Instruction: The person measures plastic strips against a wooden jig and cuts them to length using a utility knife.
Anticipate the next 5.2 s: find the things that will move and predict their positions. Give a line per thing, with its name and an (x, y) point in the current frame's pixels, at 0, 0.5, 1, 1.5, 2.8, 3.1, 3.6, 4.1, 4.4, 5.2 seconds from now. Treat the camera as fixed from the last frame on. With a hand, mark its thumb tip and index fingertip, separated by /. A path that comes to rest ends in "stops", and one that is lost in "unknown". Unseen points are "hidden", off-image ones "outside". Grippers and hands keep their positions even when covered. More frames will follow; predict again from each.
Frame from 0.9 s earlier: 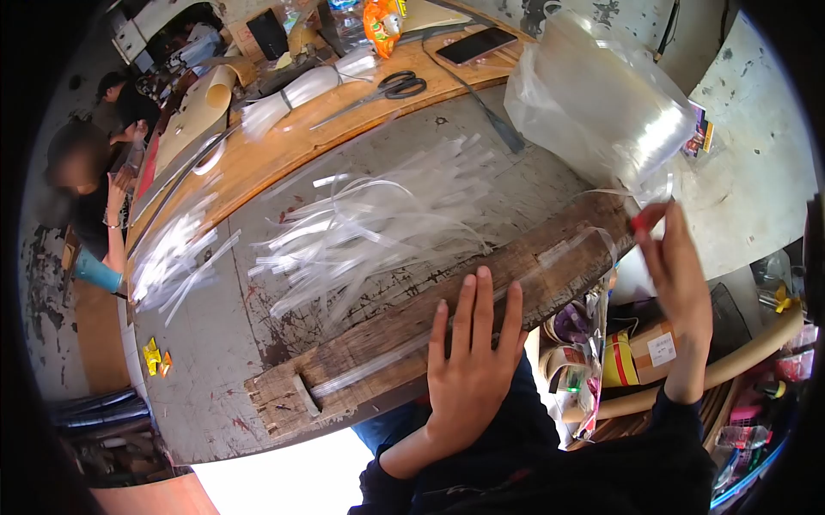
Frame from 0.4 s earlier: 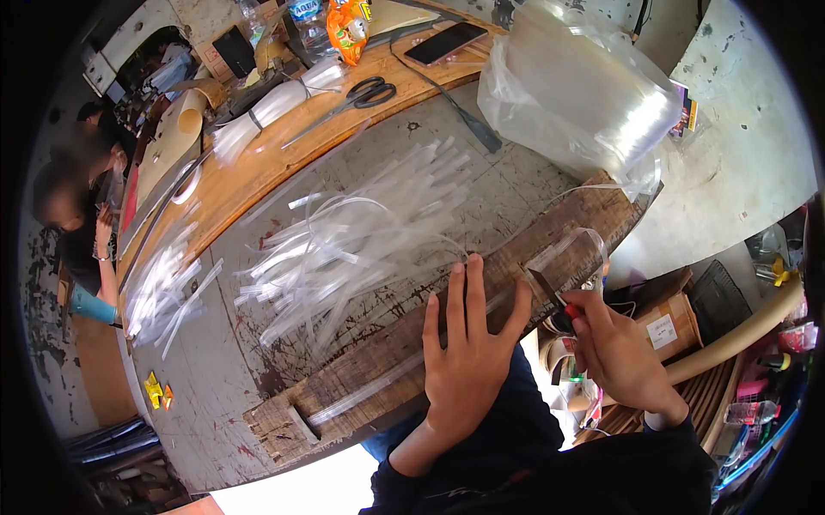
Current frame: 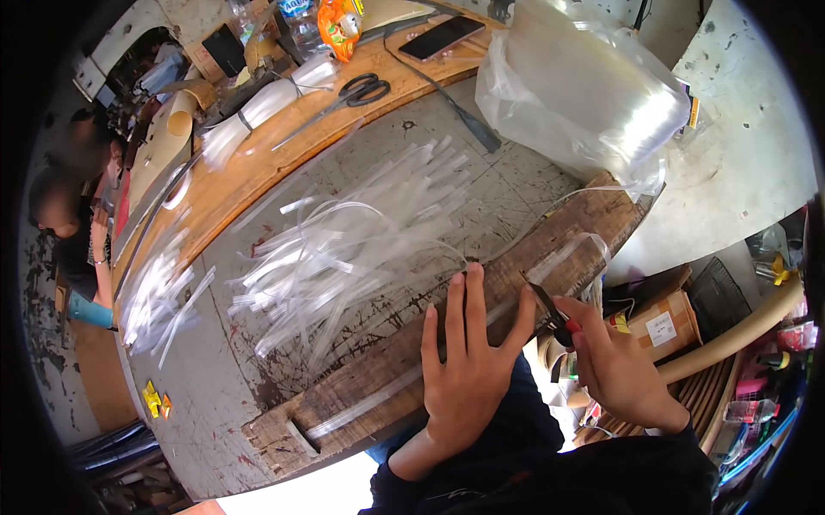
red utility knife: (559, 322) (550, 308) (548, 306) (589, 320) (517, 303) (554, 302) (467, 178) (601, 219) (661, 204) (658, 220)
clear plastic strip piece: (410, 376) (418, 369) (420, 362) (408, 378) (392, 388) (405, 402) (306, 305) hidden hidden hidden
long clear plastic strip: (588, 237) (588, 237) (588, 237) (588, 237) (588, 237) hidden hidden hidden (640, 191) (644, 202)
left hand: (512, 324)/(518, 293) (510, 308)/(518, 291) (510, 305)/(516, 288) (516, 328)/(506, 296) (344, 430)/(321, 418) (341, 429)/(324, 420) (267, 390)/(231, 362) (278, 433)/(260, 417) (271, 430)/(263, 417) (266, 437)/(264, 420)
right hand: (575, 347)/(567, 304) (581, 345)/(559, 299) (583, 346)/(557, 297) (583, 354)/(592, 300) (503, 331)/(509, 305) (517, 340)/(530, 337) (452, 204)/(449, 184) (585, 231)/(577, 196) (647, 195)/(645, 186) (646, 204)/(647, 202)

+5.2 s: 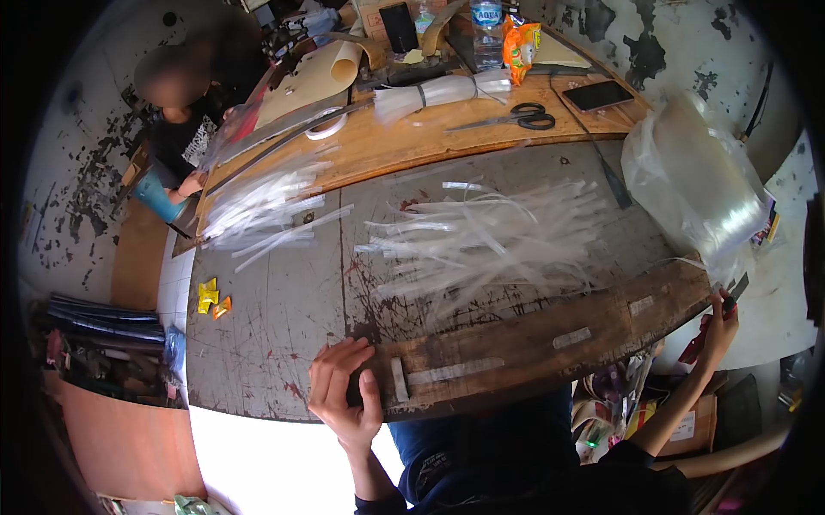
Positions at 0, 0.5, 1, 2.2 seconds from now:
red utility knife: (722, 308) (720, 323) (595, 404) (547, 433)
long clear plastic strip: (715, 291) (711, 306) (652, 348) (633, 375)
left hand: (368, 368)/(366, 354) (370, 383)/(365, 369) (542, 452)/(545, 434) (486, 450)/(483, 442)
right hand: (717, 291)/(718, 291) (711, 312)/(705, 316) (558, 416)/(555, 407) (529, 444)/(524, 427)

